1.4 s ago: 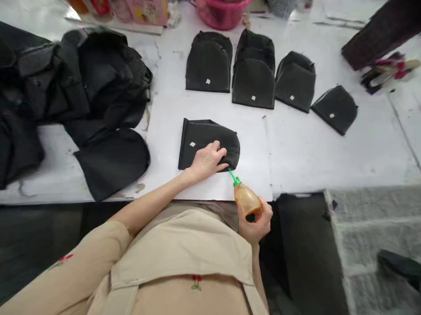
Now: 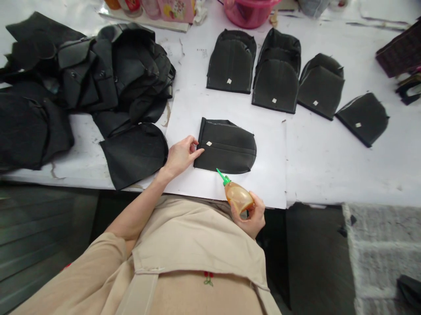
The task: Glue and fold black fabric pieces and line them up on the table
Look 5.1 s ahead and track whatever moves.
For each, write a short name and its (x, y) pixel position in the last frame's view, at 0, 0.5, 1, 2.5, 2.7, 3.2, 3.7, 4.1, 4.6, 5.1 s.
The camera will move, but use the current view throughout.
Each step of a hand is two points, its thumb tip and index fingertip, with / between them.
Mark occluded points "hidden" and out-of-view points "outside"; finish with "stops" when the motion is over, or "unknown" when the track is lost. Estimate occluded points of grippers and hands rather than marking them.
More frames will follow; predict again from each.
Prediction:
black fabric piece with white sticker: (226, 146) (227, 147) (228, 146) (230, 155) (230, 158) (262, 138) (368, 59) (326, 99) (321, 108) (321, 108)
amber glue bottle with green nozzle: (237, 196) (228, 191) (219, 185) (316, 179) (320, 184) (324, 191) (315, 192) (317, 193) (316, 191) (316, 188)
left hand: (202, 150)/(198, 146) (200, 149)/(196, 150) (200, 149)/(196, 151) (216, 148)/(215, 146) (218, 152)/(219, 146) (264, 135)/(268, 121) (387, 64)/(380, 57) (332, 114)/(329, 101) (329, 121)/(328, 120) (298, 156)/(293, 151)
right hand: (231, 202)/(249, 193) (223, 198)/(239, 187) (215, 193)/(229, 181) (327, 185)/(320, 180) (330, 188)/(321, 182) (336, 197)/(325, 187) (328, 197)/(318, 190) (325, 197)/(321, 187) (325, 194)/(321, 185) (324, 192)/(316, 186)

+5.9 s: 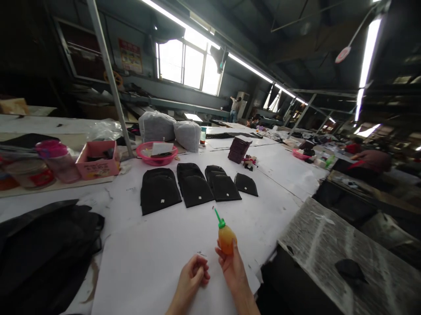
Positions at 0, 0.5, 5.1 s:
amber glue bottle with green nozzle: (226, 239) (251, 247) hidden
right hand: (234, 237)/(225, 237) (262, 245)/(249, 246) (190, 173)/(189, 172)

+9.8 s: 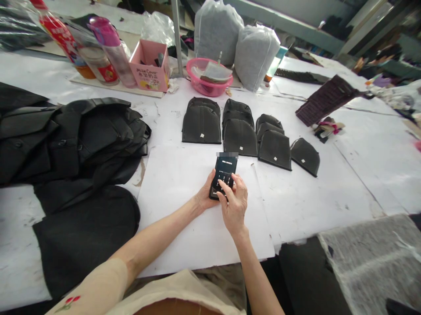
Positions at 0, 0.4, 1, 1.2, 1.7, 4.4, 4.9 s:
left hand: (215, 170)/(233, 175) (214, 169)/(234, 174) (213, 168)/(236, 174) (214, 168)/(236, 174) (215, 168)/(235, 174) (208, 164)/(236, 173) (213, 166)/(237, 174)

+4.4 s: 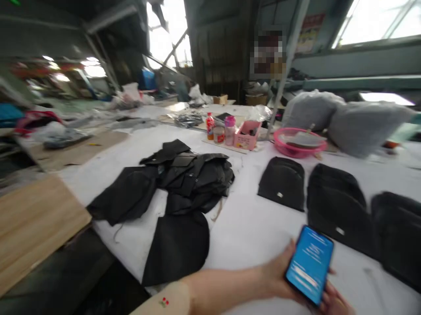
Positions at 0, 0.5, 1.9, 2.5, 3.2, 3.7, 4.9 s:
left hand: (284, 233)/(333, 271) (291, 239)/(334, 276) stops

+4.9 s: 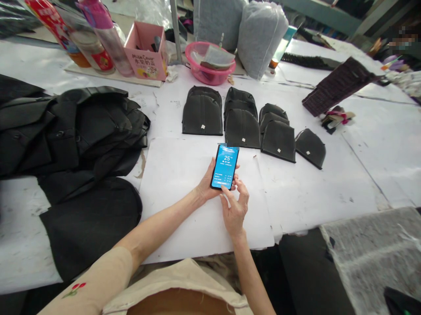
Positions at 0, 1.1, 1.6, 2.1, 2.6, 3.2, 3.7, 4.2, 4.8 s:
right hand: (223, 195)/(221, 186) (224, 195)/(223, 185) (226, 195)/(227, 185) (234, 181)/(237, 170) (231, 166)/(231, 154) (225, 173)/(221, 168) (232, 171)/(231, 162) (225, 165)/(226, 155) (236, 184)/(235, 174)

